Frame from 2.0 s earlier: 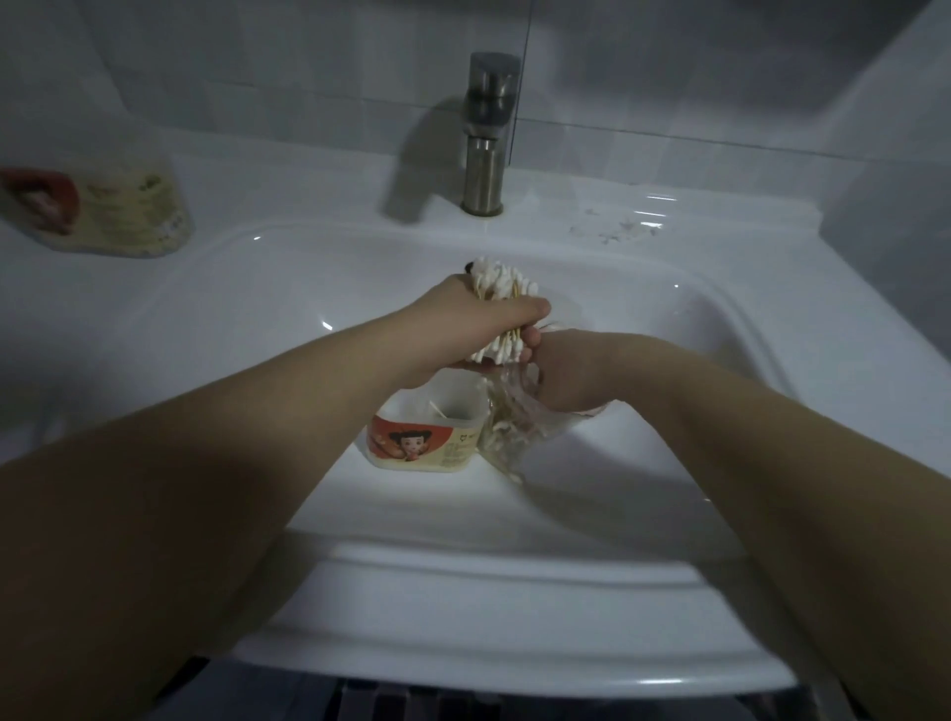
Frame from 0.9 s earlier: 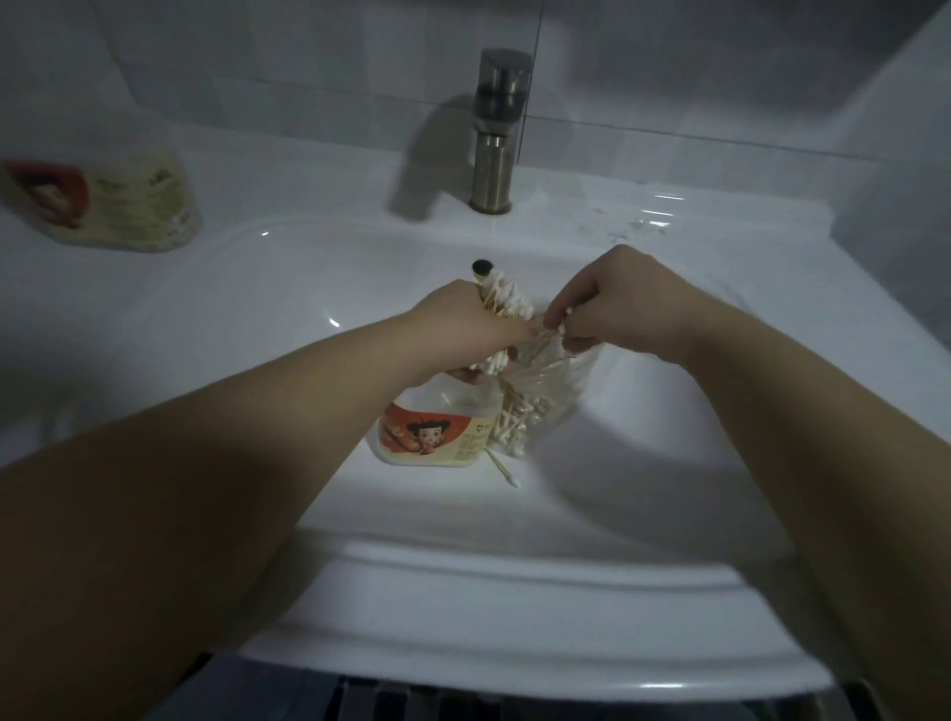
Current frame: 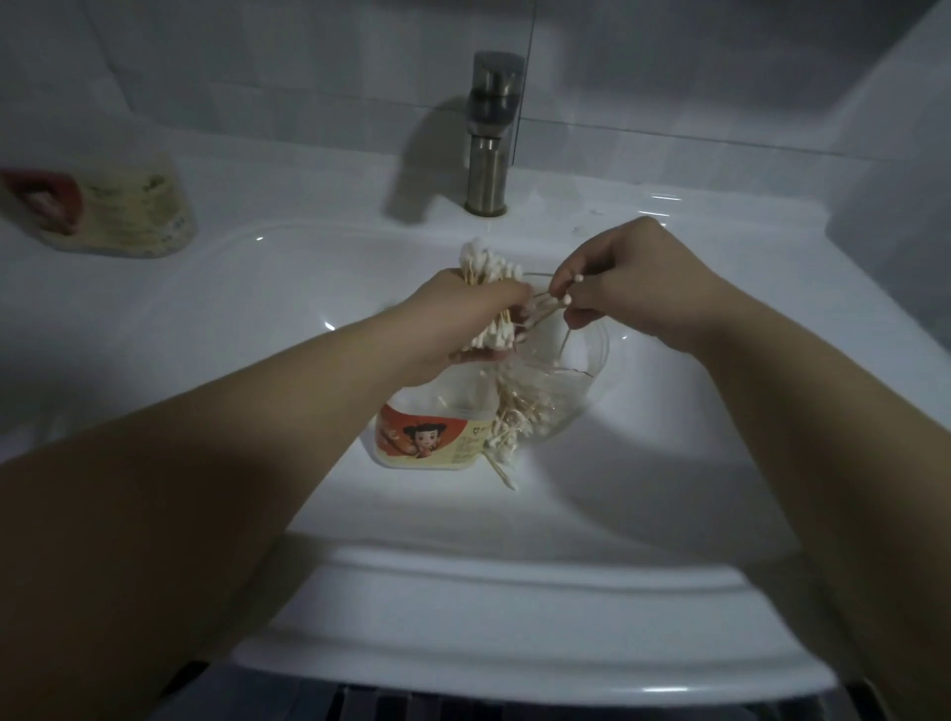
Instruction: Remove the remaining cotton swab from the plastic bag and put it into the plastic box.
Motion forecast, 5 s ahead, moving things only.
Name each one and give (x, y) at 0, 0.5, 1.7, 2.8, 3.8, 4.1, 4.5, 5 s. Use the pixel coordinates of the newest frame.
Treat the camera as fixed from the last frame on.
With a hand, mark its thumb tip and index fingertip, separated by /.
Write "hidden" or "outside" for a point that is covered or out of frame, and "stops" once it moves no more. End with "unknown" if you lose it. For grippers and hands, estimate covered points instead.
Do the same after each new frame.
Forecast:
large bundle of cotton swabs: (490, 294) (493, 289) (512, 303) (503, 287) (505, 300) (495, 296) (481, 292) (485, 296)
pinch of cotton swabs: (551, 311) (555, 282) (560, 295) (540, 308) (543, 275) (531, 259) hidden hidden
left hand: (530, 294)/(525, 300) (538, 281)/(541, 293) (534, 342)/(535, 327) (535, 305)/(538, 305) (540, 306)/(543, 312) (533, 315)/(535, 316) (523, 295)/(535, 295) (528, 291)/(541, 287)
right hand: (582, 294)/(556, 293) (577, 277)/(562, 269) (565, 295)/(553, 288) (555, 312)/(540, 300) (555, 250)/(546, 250) (540, 256)/(532, 231) (500, 350)/(509, 234) (486, 356)/(497, 220)

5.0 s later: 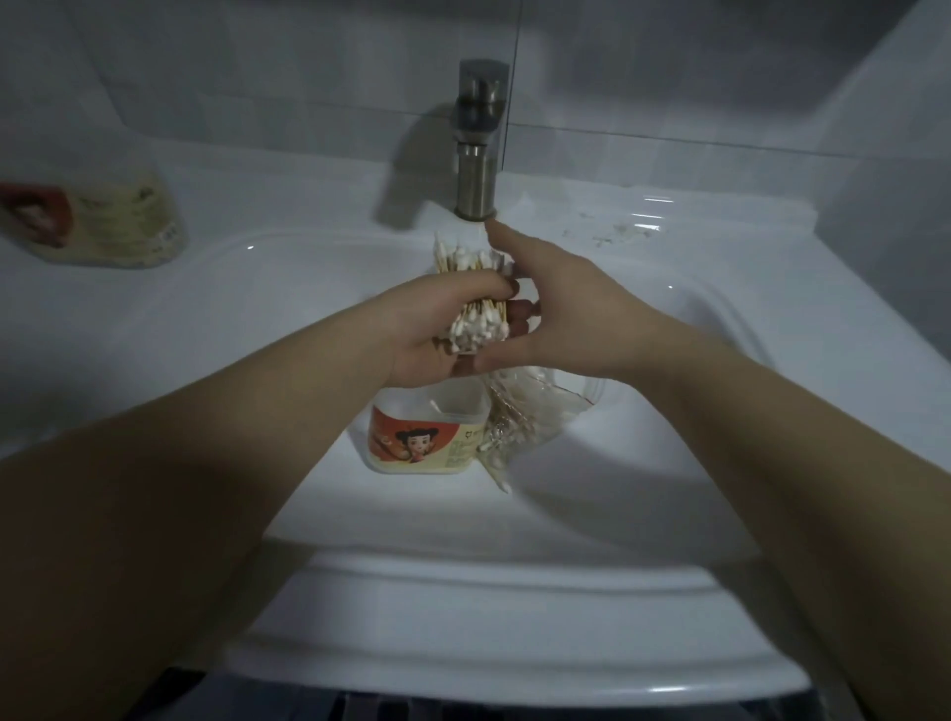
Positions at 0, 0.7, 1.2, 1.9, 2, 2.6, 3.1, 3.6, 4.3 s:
large bundle of cotton swabs: (474, 300) (466, 298) (474, 302) (487, 320) (489, 324) (475, 318) (473, 295) (488, 316) (486, 301)
clear plastic bag: (532, 407) (532, 407) (517, 422) (517, 415) (518, 407) (517, 384) (517, 407) stops
pinch of cotton swabs: hidden hidden hidden hidden (545, 374) (564, 331) (543, 310) (546, 309) (534, 310)
left hand: (517, 295)/(528, 291) (512, 298)/(506, 297) (517, 307)/(513, 313) (521, 338)/(517, 339) (519, 348)/(516, 344) (497, 341)/(493, 335) (515, 298)/(519, 298) (520, 341)/(516, 334) (520, 309)/(522, 306)
right hand: (476, 360)/(485, 225) (498, 319)/(504, 273) (515, 395)/(514, 405) (531, 357)/(534, 376) (542, 343)/(522, 358) (565, 305)/(545, 304) (562, 287)/(550, 280) (557, 286)/(549, 277) (536, 287)/(530, 272)

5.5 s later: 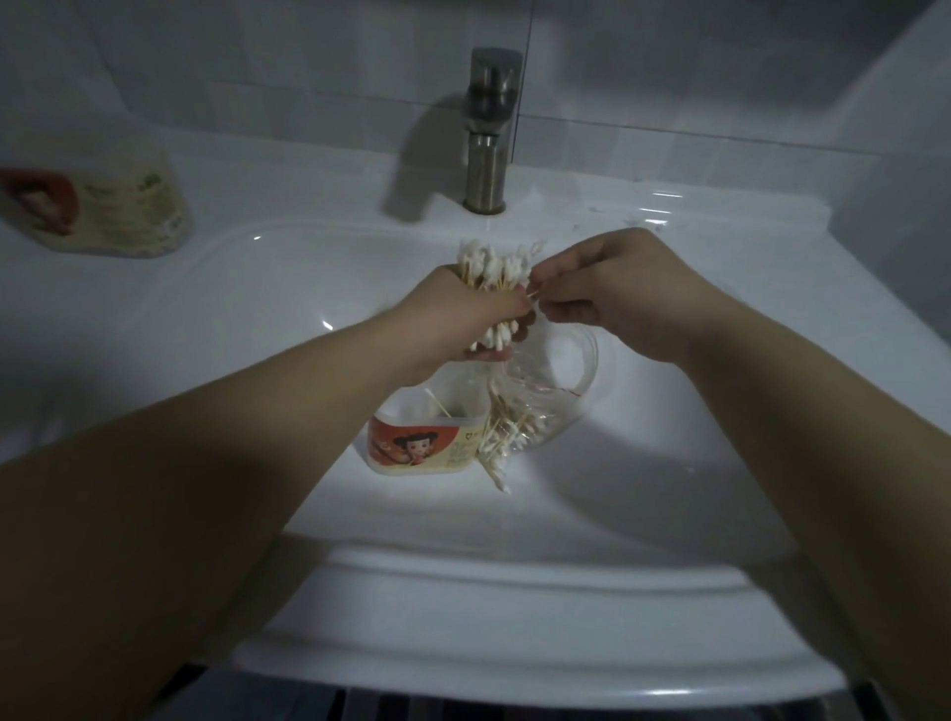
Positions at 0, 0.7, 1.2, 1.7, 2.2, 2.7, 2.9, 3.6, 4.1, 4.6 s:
large bundle of cotton swabs: (495, 293) (501, 303) (496, 301) (519, 327) (514, 336) (507, 315) (507, 289) (463, 341) (440, 377) (445, 398)
left hand: (531, 300)/(529, 298) (533, 321)/(534, 315) (528, 327)/(536, 314) (552, 374)/(562, 333) (531, 386)/(519, 294) (535, 353)/(521, 250) (505, 236)/(520, 259) (449, 257)/(465, 260) (380, 379)/(380, 311) (368, 376)/(373, 344)
right hand: (545, 293)/(535, 280) (545, 259)/(526, 295) (512, 252)/(498, 291) (505, 268)/(506, 309) (513, 258)/(496, 320) (510, 257)/(507, 295) (551, 229)/(544, 274) (479, 272)/(484, 307) (435, 335)/(458, 342) (444, 348)/(464, 357)

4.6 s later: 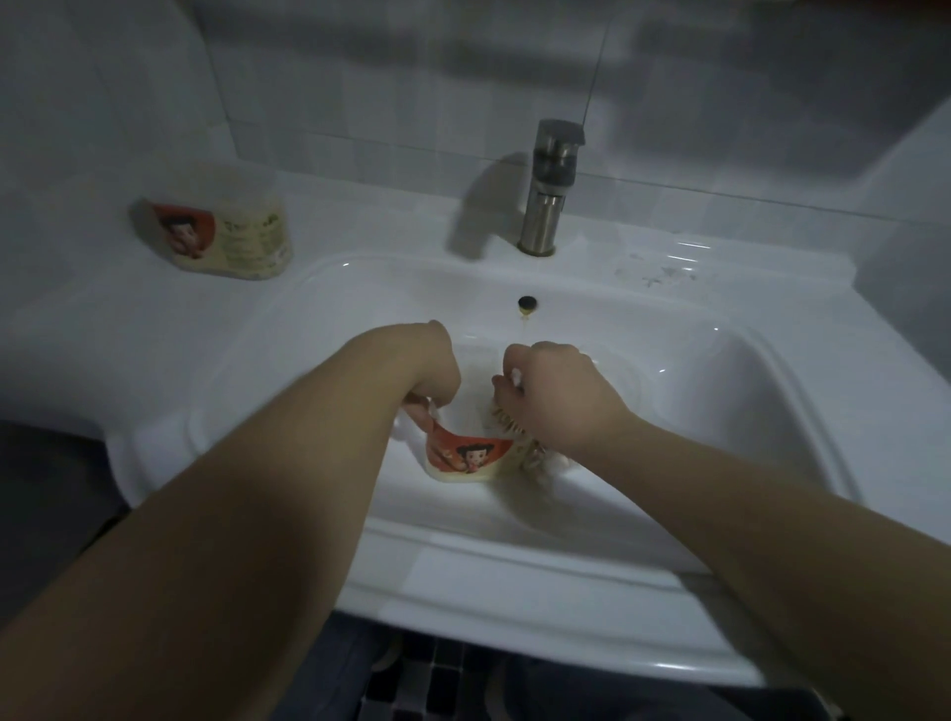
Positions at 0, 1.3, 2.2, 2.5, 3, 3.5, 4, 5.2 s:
clear plastic bag: (547, 462) (547, 462) (569, 432) (575, 436) (573, 439) (583, 429) (581, 415) (585, 403)
small bunch of cotton swabs: hidden hidden hidden hidden hidden hidden (586, 379) (574, 343)
left hand: (431, 392)/(434, 364) (442, 391)/(440, 343) (490, 387)/(500, 384) (496, 371)/(511, 366) (542, 375)/(561, 366) (557, 371)/(569, 368) (547, 369)/(537, 390) (593, 368)/(553, 325)
right hand: (499, 372)/(517, 381) (479, 470)/(481, 369) (591, 390)/(568, 404) (567, 410)/(564, 427) (553, 429)/(570, 435) (564, 392)/(577, 402) (594, 351)/(568, 357) (609, 328)/(588, 326)

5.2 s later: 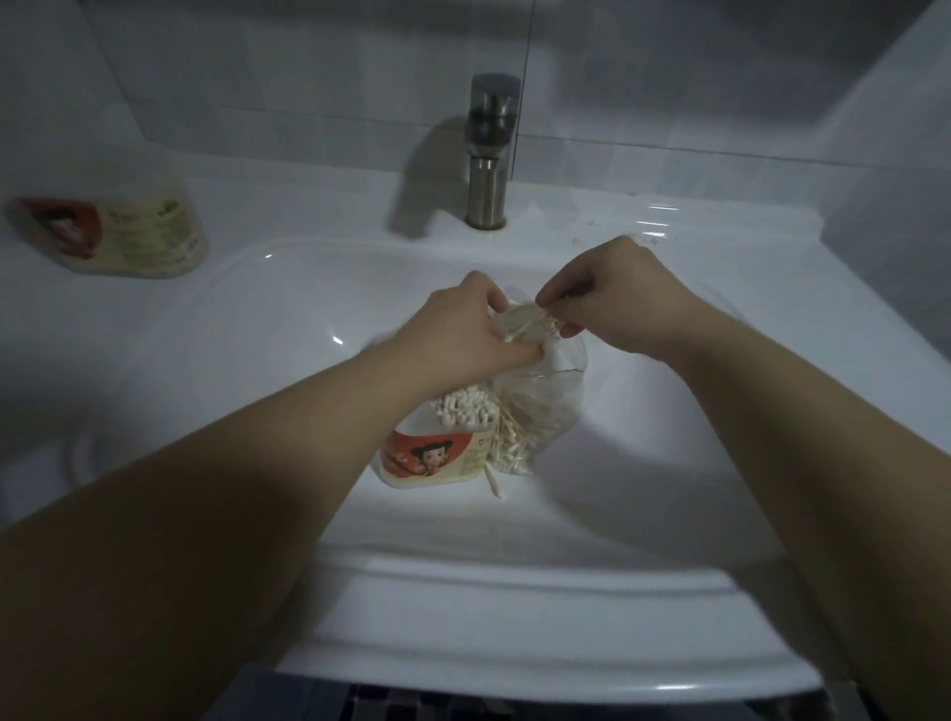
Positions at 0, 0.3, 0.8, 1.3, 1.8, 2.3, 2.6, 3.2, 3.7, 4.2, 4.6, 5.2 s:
small bunch of cotton swabs: (528, 323) (527, 322) (511, 313) (538, 306) (529, 346) (516, 341) (517, 339) (516, 343) (521, 339) (510, 313) (504, 306) (509, 289)
left hand: (548, 349)/(505, 305) (542, 352)/(501, 304) (536, 339)/(532, 328) (502, 317)/(507, 338) (504, 299)/(516, 302) (505, 311)/(511, 294) (512, 291)/(518, 276) (494, 272)/(501, 284) (514, 297)/(521, 330) (536, 312)/(502, 342) (504, 295)/(488, 323) (508, 280)/(514, 315)
right hand: (564, 303)/(541, 303) (567, 301)/(542, 301) (548, 303)/(532, 298) (578, 292)/(563, 288) (560, 323)/(529, 324) (551, 340)/(523, 340) (555, 335)/(528, 333) (556, 338)/(536, 343) (547, 321)/(533, 324) (550, 316)/(536, 313) (564, 309)/(538, 290) (537, 276)/(522, 275)

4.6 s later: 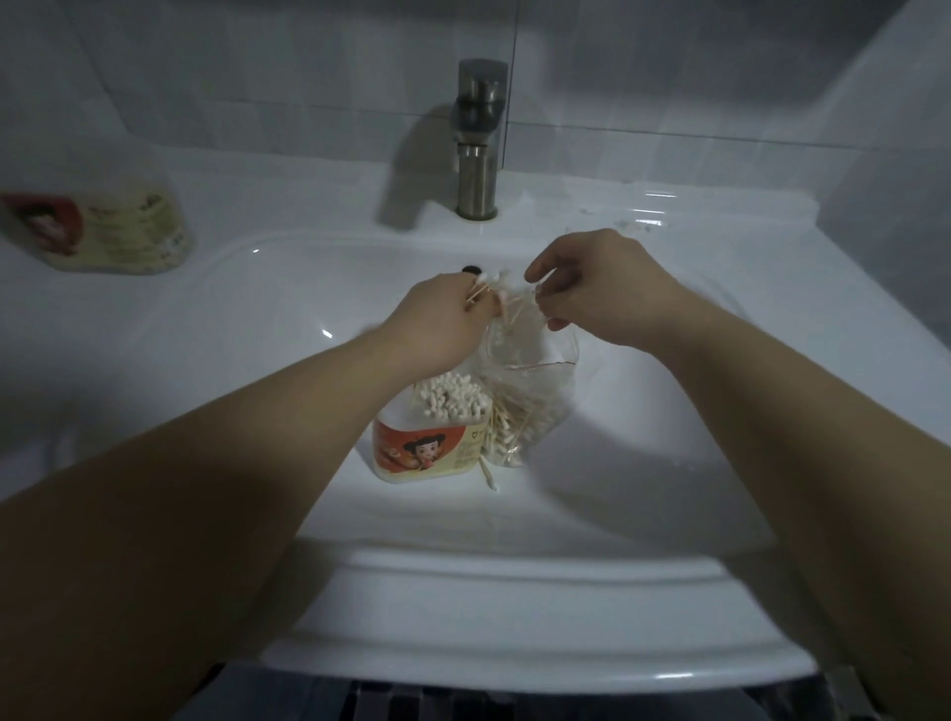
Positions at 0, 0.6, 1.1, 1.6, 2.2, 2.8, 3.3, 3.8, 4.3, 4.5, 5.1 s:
clear plastic bag: (528, 391) (528, 391) (528, 391) (528, 391) (528, 391) (528, 391) (528, 391) (528, 391) (528, 391) (528, 391) (519, 417)
small bunch of cotton swabs: (495, 297) (499, 279) (501, 273) (445, 239) (478, 259) (453, 246) (445, 252) (490, 302) (484, 309) (468, 290) (465, 296)
left hand: (495, 286)/(479, 314) (498, 271)/(506, 306) (514, 268)/(509, 312) (447, 211)/(464, 236) (505, 236)/(505, 270) (453, 219)/(470, 244) (466, 240)/(482, 264) (506, 288)/(529, 301) (500, 292)/(530, 293) (483, 283)/(510, 278) (483, 278)/(502, 297)
right hand: (556, 299)/(529, 280) (527, 266)/(512, 265) (518, 258)/(504, 264) (463, 353)/(487, 372) (505, 316)/(497, 311) (463, 331)/(479, 356) (493, 297)/(502, 331) (483, 366)/(488, 221) (472, 367)/(465, 255) (473, 333)/(482, 241) (510, 399)/(522, 393)

